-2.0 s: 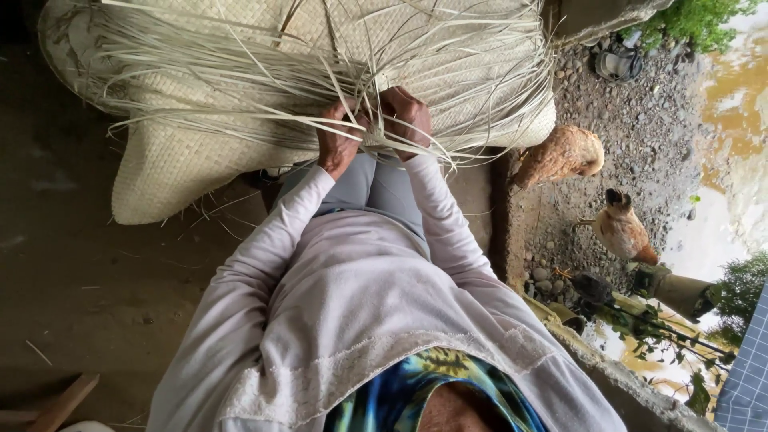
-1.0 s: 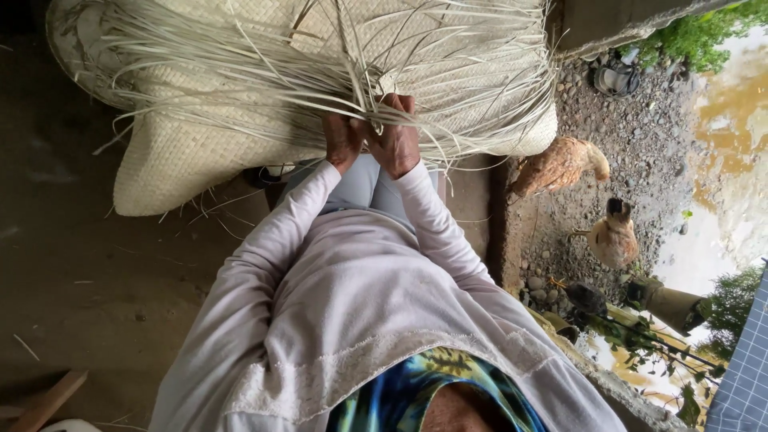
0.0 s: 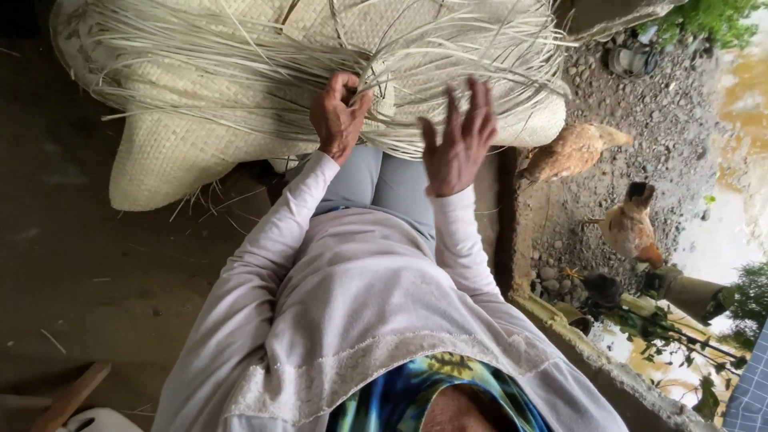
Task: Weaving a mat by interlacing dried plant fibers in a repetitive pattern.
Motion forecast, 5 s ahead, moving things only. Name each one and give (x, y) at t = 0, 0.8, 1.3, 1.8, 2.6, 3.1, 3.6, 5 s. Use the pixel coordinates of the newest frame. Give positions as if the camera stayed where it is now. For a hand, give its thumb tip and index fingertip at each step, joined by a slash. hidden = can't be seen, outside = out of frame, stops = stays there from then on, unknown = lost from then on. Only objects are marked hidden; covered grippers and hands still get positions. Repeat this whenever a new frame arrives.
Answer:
small woven piece with long loose fibers: (379, 98) (377, 101) (373, 102) (374, 107) (383, 103) (395, 103) stops
small bunch of long dried fiber strips: hidden hidden hidden outside outside outside (326, 90) (58, 46)
left hand: (369, 90)/(357, 87) outside outside outside outside outside (335, 187)/(332, 187) (102, 168)/(122, 169)
right hand: (417, 115)/(449, 88) (392, 144)/(392, 112) (373, 172)/(394, 111) (405, 136)/(406, 120) (413, 137)/(411, 121) (437, 133)/(432, 123) (326, 120)/(295, 100) outside

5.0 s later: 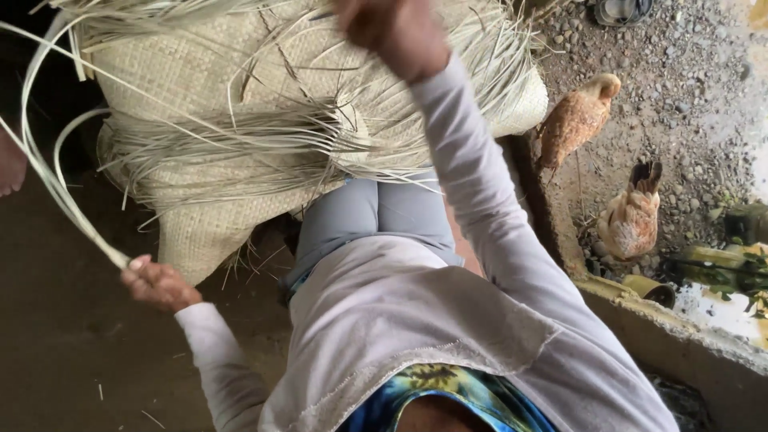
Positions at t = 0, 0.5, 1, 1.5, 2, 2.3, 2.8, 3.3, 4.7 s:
small bunch of long dried fiber strips: (58, 186) (217, 140) (346, 120) (350, 133) (390, 142) (394, 153) (379, 144) (388, 146) (399, 143)
left hand: (130, 264)/(148, 260) (190, 221)/(186, 219) (332, 159)/(338, 174) (348, 171)/(353, 200) (372, 185)/(367, 197) (377, 203)/(380, 217) (362, 184)/(362, 193) (369, 187)/(364, 190) (367, 194)/(364, 209)
right hand: (361, 24)/(345, 22) (557, 34)/(552, 9) (399, 172)/(398, 169) (382, 161)/(373, 155) (383, 162)/(388, 179) (383, 169)/(388, 184) (367, 178)/(373, 186) (370, 175)/(376, 185) (373, 193)/(380, 191)

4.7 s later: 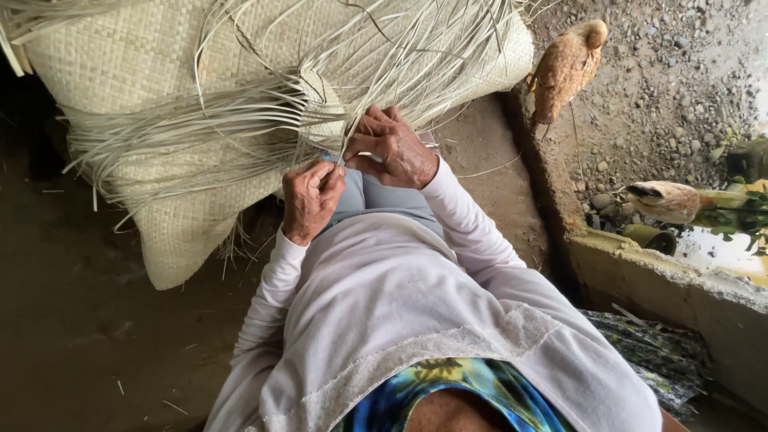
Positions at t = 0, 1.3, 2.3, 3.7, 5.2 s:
small bunch of long dried fiber strips: (364, 106) (288, 138) (301, 145) (299, 152) (291, 165)
left hand: (338, 166)/(336, 182) (277, 179)/(286, 198) (300, 183)/(296, 202) (302, 194)/(306, 208) (304, 219)/(287, 241)
right hand: (339, 164)/(347, 160) (364, 107)/(356, 114) (296, 169)/(307, 170) (294, 181)/(305, 180) (280, 213)/(294, 207)

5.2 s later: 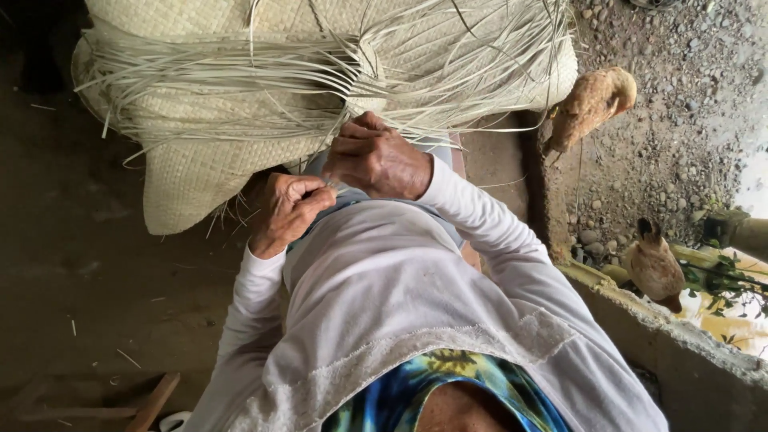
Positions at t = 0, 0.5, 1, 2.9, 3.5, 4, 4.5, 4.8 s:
small bunch of long dried fiber strips: (340, 134) (338, 151) (347, 170) (343, 147) (346, 152) (351, 161) (355, 160) (364, 153)
left hand: (336, 192)/(313, 210) (340, 183)/(319, 205) (273, 227)/(264, 215) (309, 180)/(313, 199) (335, 172)/(337, 191) (335, 179)/(339, 194) (337, 184)/(340, 199) (325, 190)/(300, 214)
right hand: (326, 180)/(337, 177) (333, 163)/(346, 164) outside/(537, 10) (520, 24)/outside (352, 153)/(347, 151) (352, 162)/(360, 162) (362, 151)/(366, 149) (431, 54)/(418, 71)

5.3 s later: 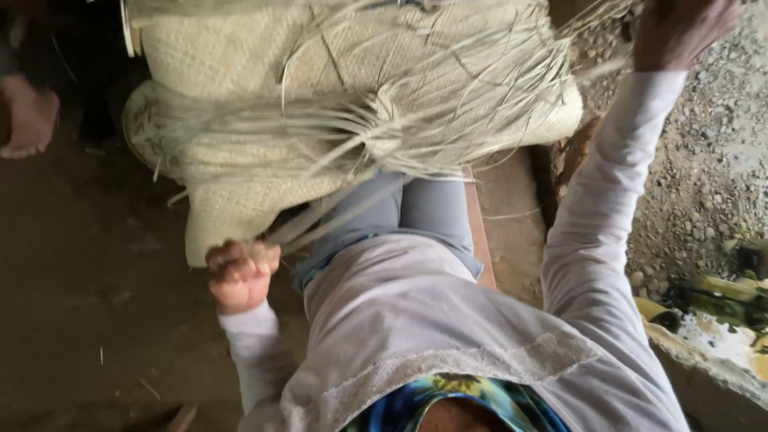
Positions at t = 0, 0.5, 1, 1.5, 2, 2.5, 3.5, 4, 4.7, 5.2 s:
small bunch of long dried fiber strips: (330, 192) (326, 142) (352, 128) (357, 118) (362, 159) (329, 141) (338, 136) (334, 171) (292, 138) (332, 137)
left hand: (254, 264)/(227, 269) (310, 199)/(313, 221) (331, 196)/(338, 206) (337, 196)/(333, 217) (326, 235)/(324, 238) (305, 200)/(305, 227) (332, 200)/(341, 208) (287, 253)/(281, 250) (287, 201)/(283, 230) (327, 206)/(327, 220)

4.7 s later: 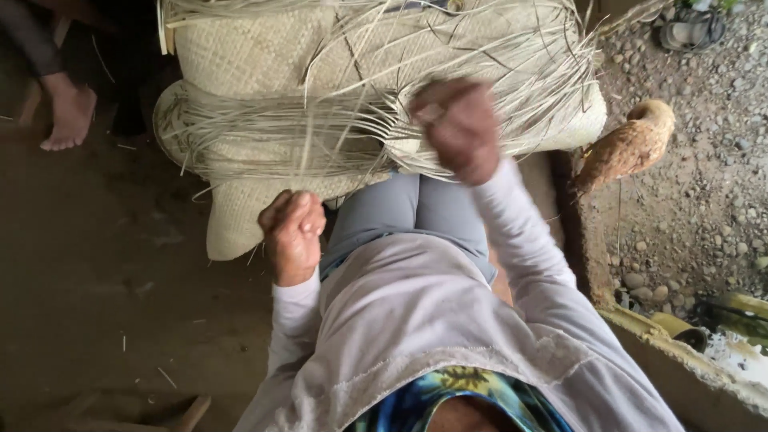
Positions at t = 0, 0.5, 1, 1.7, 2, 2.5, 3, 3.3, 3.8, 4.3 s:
small bunch of long dried fiber strips: (317, 134) (356, 134) (359, 139) (307, 135) (351, 141) (376, 138) (337, 163) (266, 141) (373, 185) (302, 174)
left hand: (309, 195)/(304, 223) (348, 202)/(347, 216) (349, 209)/(348, 226) (273, 221)/(264, 241) (339, 196)/(348, 202) (353, 203)/(366, 213) (298, 240)/(285, 255) (236, 234)/(236, 263) (371, 219)/(355, 237) (266, 212)/(263, 193)
right hand: (425, 112)/(420, 112) (356, 195)/(365, 192) (372, 159)/(385, 162) unknown

